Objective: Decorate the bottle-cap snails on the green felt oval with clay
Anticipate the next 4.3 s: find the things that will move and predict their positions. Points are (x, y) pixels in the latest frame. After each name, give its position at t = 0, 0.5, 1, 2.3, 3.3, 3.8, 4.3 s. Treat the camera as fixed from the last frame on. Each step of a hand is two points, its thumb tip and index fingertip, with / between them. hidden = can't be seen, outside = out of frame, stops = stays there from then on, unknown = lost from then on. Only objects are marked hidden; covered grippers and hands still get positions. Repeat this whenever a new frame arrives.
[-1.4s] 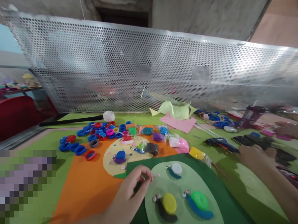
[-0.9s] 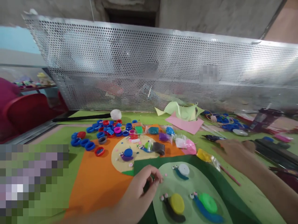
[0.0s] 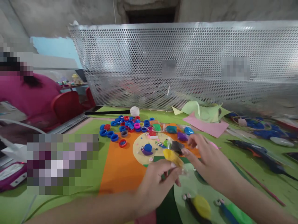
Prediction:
bag of yellow clay: (173, 157) (175, 160) (182, 158) (185, 172) (189, 172) (184, 166) (190, 181)
left hand: (179, 166)/(179, 183) (186, 170)/(179, 184) (186, 175)/(175, 187) (184, 168)/(178, 190) (190, 180)/(182, 208) (210, 194)/(184, 199) (198, 179)/(183, 207)
right hand: (182, 148)/(188, 150) (182, 174)/(185, 188) (194, 167)/(203, 185) (186, 175)/(201, 193) (196, 187)/(215, 212) (188, 185)/(201, 198) (187, 184)/(199, 210)

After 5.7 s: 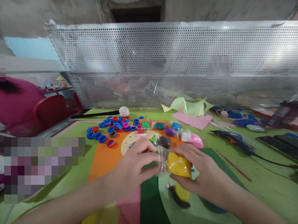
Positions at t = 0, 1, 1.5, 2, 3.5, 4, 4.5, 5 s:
bag of yellow clay: (176, 164) (177, 165) (176, 166) (176, 163) (173, 169) (177, 156) (186, 141) (185, 143)
left hand: (159, 164)/(161, 167) (158, 160)/(162, 166) (160, 163)/(162, 170) (160, 162)/(166, 165) (158, 165)/(160, 175) (154, 148)/(158, 148) (160, 152)/(162, 150) (162, 161)/(163, 162)
right hand: (174, 173)/(169, 153) (176, 173)/(168, 154) (176, 174)/(168, 155) (174, 172)/(168, 153) (173, 176)/(166, 160) (175, 161)/(172, 147) (184, 145)/(183, 135) (183, 147)/(182, 138)

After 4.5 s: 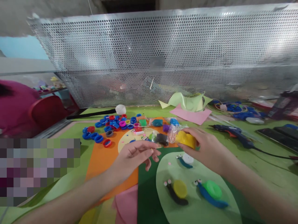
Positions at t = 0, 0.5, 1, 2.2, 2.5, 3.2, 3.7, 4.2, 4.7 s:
bag of yellow clay: (183, 138) (182, 140) (182, 141) (171, 159) (171, 160) (169, 159) (174, 165) (178, 154) (172, 161)
lump of yellow clay: hidden hidden hidden hidden hidden hidden hidden (151, 147) (157, 160)
left hand: (154, 152)/(157, 149) (157, 161)/(159, 162) (155, 158)/(153, 160) (156, 160)/(162, 156) (160, 165)/(164, 158) (161, 166)/(161, 159) (164, 174)/(166, 167) (152, 151)/(151, 144) (160, 167)/(160, 158)
right hand: (181, 142)/(180, 132) (180, 144)/(179, 135) (180, 145)/(179, 137) (169, 166)/(162, 150) (172, 165)/(162, 147) (167, 161)/(162, 156) (170, 170)/(174, 166) (174, 154)/(174, 150) (167, 162)/(169, 158)

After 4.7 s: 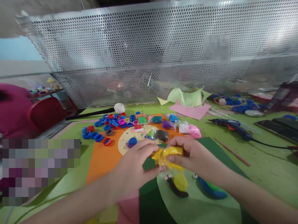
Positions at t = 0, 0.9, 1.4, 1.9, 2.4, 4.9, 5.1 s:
bag of yellow clay: (171, 156) (175, 152) (173, 157) (176, 139) (172, 153) hidden hidden
lump of yellow clay: (156, 156) (146, 153) (152, 172) (140, 139) (148, 165) hidden (141, 150)
left hand: (159, 163)/(159, 153) (156, 155)/(161, 150) (159, 163)/(162, 167) (150, 136)/(145, 135) (163, 157)/(153, 172) (148, 140)/(149, 164) (137, 168)/(153, 142)
right hand: (166, 157)/(168, 153) (169, 148)/(170, 151) (166, 156)/(174, 160) (174, 138)/(175, 135) (168, 158)/(166, 154) (173, 150)/(172, 131) (139, 162)/(135, 151)

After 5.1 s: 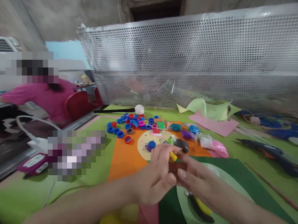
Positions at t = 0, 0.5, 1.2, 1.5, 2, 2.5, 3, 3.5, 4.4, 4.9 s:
lump of yellow clay: (173, 157) (192, 161) (184, 159) (179, 163) (180, 166) (185, 172) (190, 178) (183, 175) (190, 185) (191, 172)
blue bottle cap: hidden hidden (174, 168) (176, 169) (176, 167) (179, 171) (185, 180) (186, 177) (193, 191) (192, 180)
left hand: (177, 176)/(182, 151) (128, 130)/(133, 120) (176, 177)/(176, 165) (181, 177)/(176, 168) (183, 172)/(183, 162) (184, 179)/(183, 164) (190, 192)/(190, 170) (186, 187)/(173, 177) (191, 191)/(195, 177) (191, 207)/(190, 166)
right hand: (174, 169)/(161, 156) (187, 157)/(190, 163) (185, 163)/(181, 153) (182, 166)/(177, 155) (183, 174)/(178, 160) (178, 180)/(175, 164) (183, 183)/(178, 165) (179, 187)/(181, 183) (191, 184)/(185, 179) (193, 176)/(188, 177)

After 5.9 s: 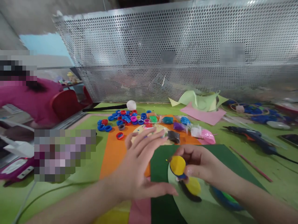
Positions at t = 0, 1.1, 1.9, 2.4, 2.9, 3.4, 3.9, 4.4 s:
lump of yellow clay: (177, 165) (175, 182) hidden hidden hidden hidden hidden hidden
blue bottle cap: (179, 173) (178, 187) (176, 157) (131, 129) (129, 140) (122, 150) (118, 146) hidden
left hand: (179, 198)/(168, 144) (189, 204)/(196, 170) (171, 162)/(185, 146) (135, 120)/(138, 127) (138, 134)/(137, 134) (130, 146)/(133, 138) (127, 141)/(125, 136) (142, 138)/(138, 138)
right hand: (183, 174)/(177, 163) (182, 183)/(176, 180) (178, 168)/(171, 156) (165, 162)/(171, 159) (167, 156)/(171, 160) (195, 145)/(198, 150) (194, 150)/(191, 153) (195, 150)/(189, 154)

